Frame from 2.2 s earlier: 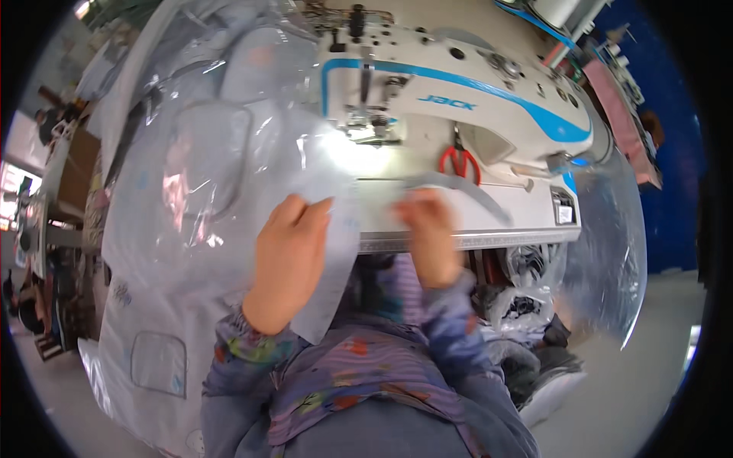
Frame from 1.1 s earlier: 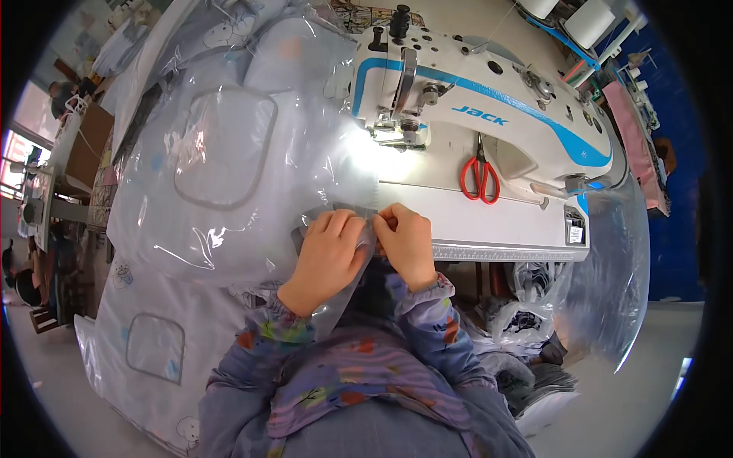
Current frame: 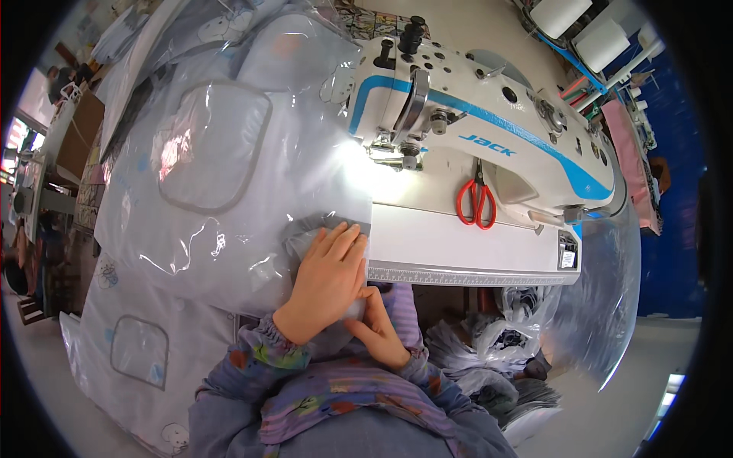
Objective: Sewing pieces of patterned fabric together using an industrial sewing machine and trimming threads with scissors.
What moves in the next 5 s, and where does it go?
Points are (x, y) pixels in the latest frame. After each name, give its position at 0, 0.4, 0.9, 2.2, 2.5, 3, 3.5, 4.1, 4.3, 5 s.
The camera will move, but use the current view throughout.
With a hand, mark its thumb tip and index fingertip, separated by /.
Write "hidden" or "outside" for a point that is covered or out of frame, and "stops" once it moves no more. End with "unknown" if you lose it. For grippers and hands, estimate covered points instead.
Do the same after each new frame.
gray puppy-print fabric cover with clear plastic: (238, 189) (238, 176) (242, 160) (243, 197) (243, 192) (241, 181) (244, 156) (240, 160) (239, 161) (234, 166)
long gray strap: (300, 229) (300, 201) (306, 166) (311, 188) (311, 187) (308, 179) (319, 143) stops
red-handled scissors: (476, 197) (476, 197) (476, 197) (476, 197) (476, 197) (476, 197) (476, 197) (468, 196) (465, 231) (401, 288)
left hand: (358, 261)/(362, 236) (355, 230)/(363, 206) (355, 202)/(365, 179) (336, 338)/(353, 323) (310, 321)/(327, 303) (305, 315)/(321, 295) (309, 273)/(324, 252) (359, 285)/(371, 284) (358, 281)/(369, 281) (365, 289)/(372, 291)
right hand: (343, 320)/(347, 295) (341, 306)/(349, 267) (347, 273)/(356, 216) (360, 319)/(371, 285) (353, 326)/(357, 286) (352, 320)/(357, 279) (356, 277)/(362, 237) (473, 202)/(478, 176) (467, 250)/(466, 216) (394, 304)/(385, 285)

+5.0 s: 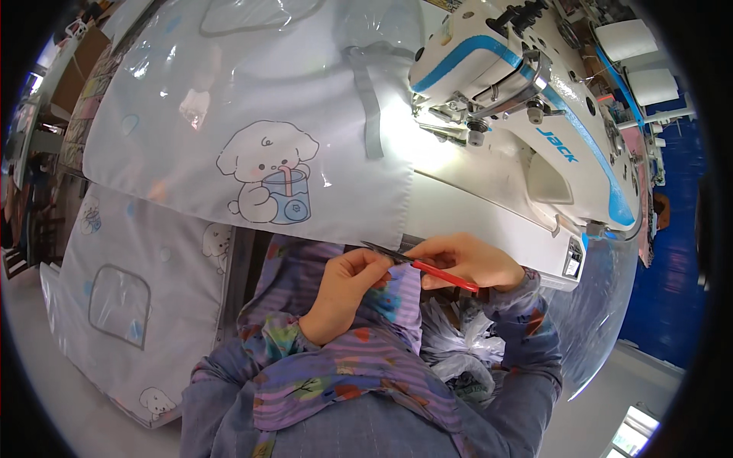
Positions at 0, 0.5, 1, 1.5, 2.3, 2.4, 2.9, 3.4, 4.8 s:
gray puppy-print fabric cover with clear plastic: (252, 103) (255, 103) (270, 94) (269, 89) (272, 45) (272, 38) (283, 23) (279, 26) (283, 92)
long gray strap: (364, 86) (364, 86) (366, 86) (363, 88) (379, 39) (381, 33) (390, 12) (391, 20) hidden
red-handled scissors: (426, 268) (470, 255) (510, 207) stops
left hand: (384, 262)/(390, 265) (266, 265)/(269, 255) (351, 240)/(371, 222) (341, 252)/(363, 235) (360, 179)/(379, 168) (363, 168)/(379, 158) (373, 126)/(387, 121) (199, 94)/(209, 69) (199, 159)/(180, 159)
right hand: (417, 285)/(404, 260) (455, 260)/(453, 227) (405, 249)/(422, 212) (381, 248)/(386, 216) (402, 198)/(400, 175) (405, 190)/(401, 166) (405, 174)/(410, 145) (351, 222)/(342, 196) (410, 304)/(401, 279)

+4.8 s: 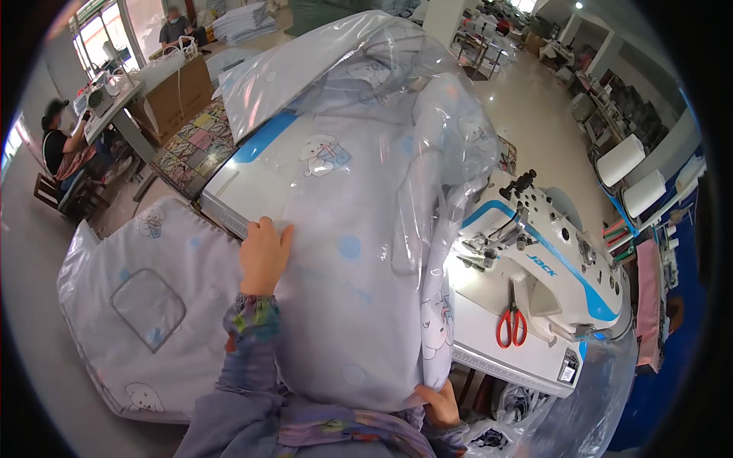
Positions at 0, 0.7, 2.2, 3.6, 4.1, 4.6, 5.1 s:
gray puppy-print fabric cover with clear plastic: (361, 206) (274, 230) (302, 243) (306, 241) (313, 223) (325, 208) (331, 195)
long gray strap: hidden (349, 193) (357, 198) (367, 156) (390, 140) (398, 125) (398, 112)
left hand: (288, 232)/(269, 225) (130, 304)/(113, 304) (427, 297)/(439, 273) (199, 316)/(202, 309) (178, 295)/(180, 285) (196, 267)/(191, 262) (218, 261)/(212, 246)
right hand: (420, 389)/(416, 370) (359, 359)/(344, 350) (373, 354)/(365, 349) (435, 276)/(439, 259) stops

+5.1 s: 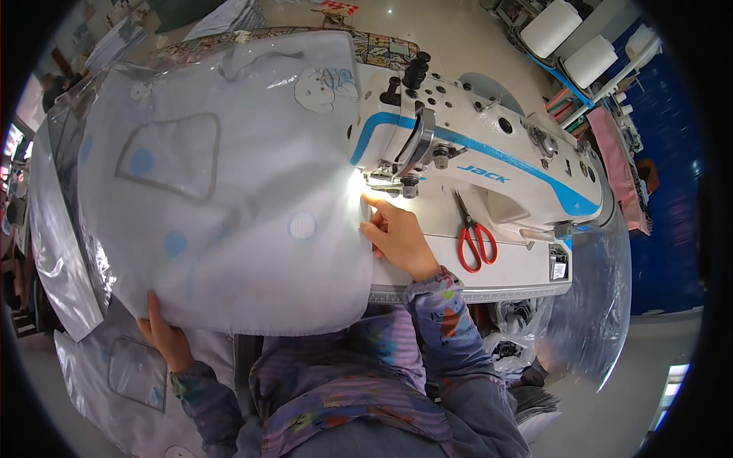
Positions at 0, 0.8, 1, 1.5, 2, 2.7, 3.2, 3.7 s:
gray puppy-print fabric cover with clear plastic: (218, 183) (218, 167) (220, 157) (220, 140) (219, 146) (205, 186) (192, 207) (217, 233)
long gray strap: (252, 60) (248, 47) (246, 43) (236, 34) (239, 32) (260, 51) (265, 79) (212, 145)
left hand: (158, 302)/(147, 291) (218, 287)/(226, 277) (218, 267)/(226, 260) (223, 230)/(232, 218) (246, 268)/(259, 249) (344, 289)/(351, 262) (336, 256)/(335, 230) (359, 276)/(363, 238)
right hand: (365, 225)/(366, 201) (364, 226)/(364, 199) (365, 227)/(364, 197) (369, 220)/(365, 196) (372, 220)/(364, 197) (366, 245)/(359, 225) (268, 373)/(258, 362) (331, 380)/(319, 369)

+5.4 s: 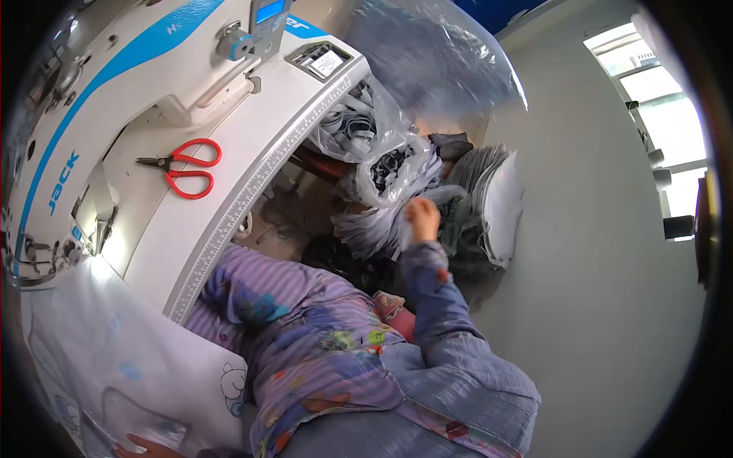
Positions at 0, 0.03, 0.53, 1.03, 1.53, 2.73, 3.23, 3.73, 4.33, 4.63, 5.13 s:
gray puppy-print fabric cover with clear plastic: (120, 366) (120, 367) (113, 370) (112, 366) (124, 368) (109, 392) stops
short gray loop with black buckle: hidden hidden hidden hidden hidden (116, 327) (116, 310) (118, 311) (119, 304) (127, 298) (125, 280)
left hand: (133, 436)/(122, 448) (127, 433)/(116, 446) (101, 427)/(85, 431) (103, 421)/(87, 418) (128, 413)/(111, 404) (121, 317)/(133, 307) (122, 300)/(126, 280) (122, 298)/(132, 282) (135, 299)/(153, 299) (138, 297)/(141, 303) (137, 302)/(128, 283)
right hand: (403, 208)/(401, 207) (426, 202)/(425, 202) (411, 221)/(415, 218) (449, 217)/(445, 227) (383, 185)/(389, 179) (146, 198)/(141, 182) (149, 308)/(126, 298) (143, 307)/(129, 292) (135, 296)/(132, 288) (141, 283)/(141, 277) (139, 268)/(134, 257)

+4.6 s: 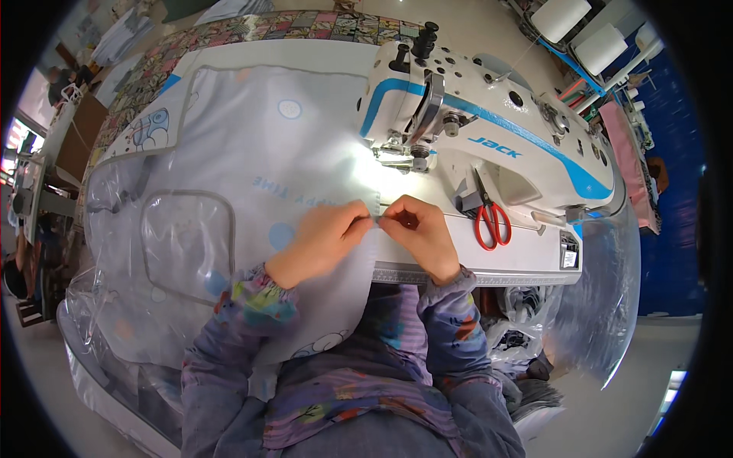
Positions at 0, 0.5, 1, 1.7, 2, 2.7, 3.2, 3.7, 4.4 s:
gray puppy-print fabric cover with clear plastic: (238, 212) (237, 206) (235, 203) (233, 157) (242, 162) (257, 170) (246, 177) (247, 168) (249, 158)
short gray loop with black buckle: (374, 219) (376, 204) (377, 199) hidden hidden (343, 152) (343, 152) (345, 151) (346, 128)
small white label: hidden hidden hidden hidden (563, 263) (514, 256) (371, 187) (377, 178) hidden
left hand: (367, 223)/(358, 226) (348, 218)/(364, 203) (353, 214)/(369, 199) (341, 176)/(351, 167) (338, 170)/(351, 163) (383, 205)/(388, 210) (368, 180)/(363, 167) (364, 209)/(375, 187) (370, 185)/(375, 168)
right hand: (379, 220)/(382, 218) (379, 207)/(383, 197) (390, 209)/(378, 190) (449, 228)/(452, 222) (563, 257)/(570, 261) (502, 238)/(506, 236) (377, 185)/(375, 188) (390, 192)/(393, 173) (398, 214)/(397, 208)

